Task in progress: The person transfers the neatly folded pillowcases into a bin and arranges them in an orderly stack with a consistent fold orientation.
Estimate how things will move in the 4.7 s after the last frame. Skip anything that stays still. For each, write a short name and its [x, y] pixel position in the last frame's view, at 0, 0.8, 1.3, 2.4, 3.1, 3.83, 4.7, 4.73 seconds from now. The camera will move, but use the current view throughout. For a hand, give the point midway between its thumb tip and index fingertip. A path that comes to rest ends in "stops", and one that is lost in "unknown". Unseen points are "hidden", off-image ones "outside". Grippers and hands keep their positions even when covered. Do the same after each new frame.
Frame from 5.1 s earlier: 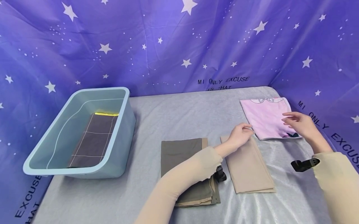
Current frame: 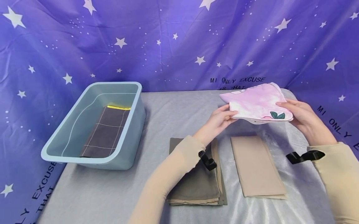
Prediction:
pink printed folded pillowcase: [258, 104] [236, 104] [221, 104] [185, 108] [161, 103] [128, 101] [100, 109] [99, 109]
left hand: [238, 108] [215, 108] [200, 109] [159, 116] [132, 110] [98, 105] unknown

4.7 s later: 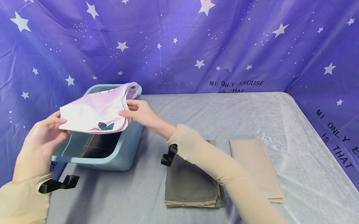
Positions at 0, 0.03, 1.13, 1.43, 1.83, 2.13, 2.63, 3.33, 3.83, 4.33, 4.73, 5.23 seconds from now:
pink printed folded pillowcase: [98, 110] [98, 110] [96, 125] [103, 135] stops
right hand: [121, 109] [120, 109] [113, 121] [120, 120] [134, 119] [144, 117] [161, 116] [185, 119] [198, 124] [208, 132] [213, 138] [218, 146]

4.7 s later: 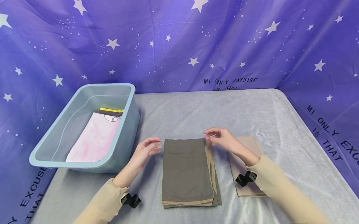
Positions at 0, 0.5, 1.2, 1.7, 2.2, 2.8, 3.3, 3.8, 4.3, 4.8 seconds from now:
left hand: [161, 143] [162, 148] [162, 154] [163, 158] [166, 160] [169, 162] [170, 162] [170, 161] stops
right hand: [209, 136] [214, 144] [217, 151] [217, 155] [216, 157] [212, 159] stops

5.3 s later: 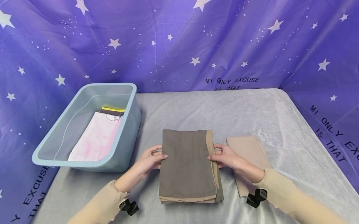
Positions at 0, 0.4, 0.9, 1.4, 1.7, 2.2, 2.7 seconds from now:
olive-brown folded pillowcase with tan trim: [189, 165] [188, 161] [185, 157] [181, 153] [177, 149] [167, 143] [155, 135]
left hand: [169, 154] [168, 150] [163, 146] [157, 140] [151, 137] [141, 131] [129, 122]
right hand: [211, 155] [211, 150] [211, 145] [208, 139] [204, 136] [194, 129] [183, 119]

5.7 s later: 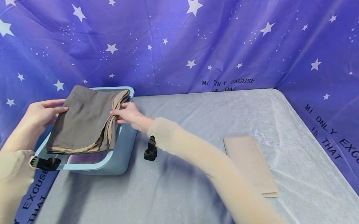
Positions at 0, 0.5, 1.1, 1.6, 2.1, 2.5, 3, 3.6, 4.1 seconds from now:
olive-brown folded pillowcase with tan trim: [87, 120] [84, 119] [86, 126] [95, 137] stops
right hand: [117, 108] [113, 110] [111, 113] [122, 116] [142, 118] [159, 121] [181, 124] [211, 127] [229, 133]

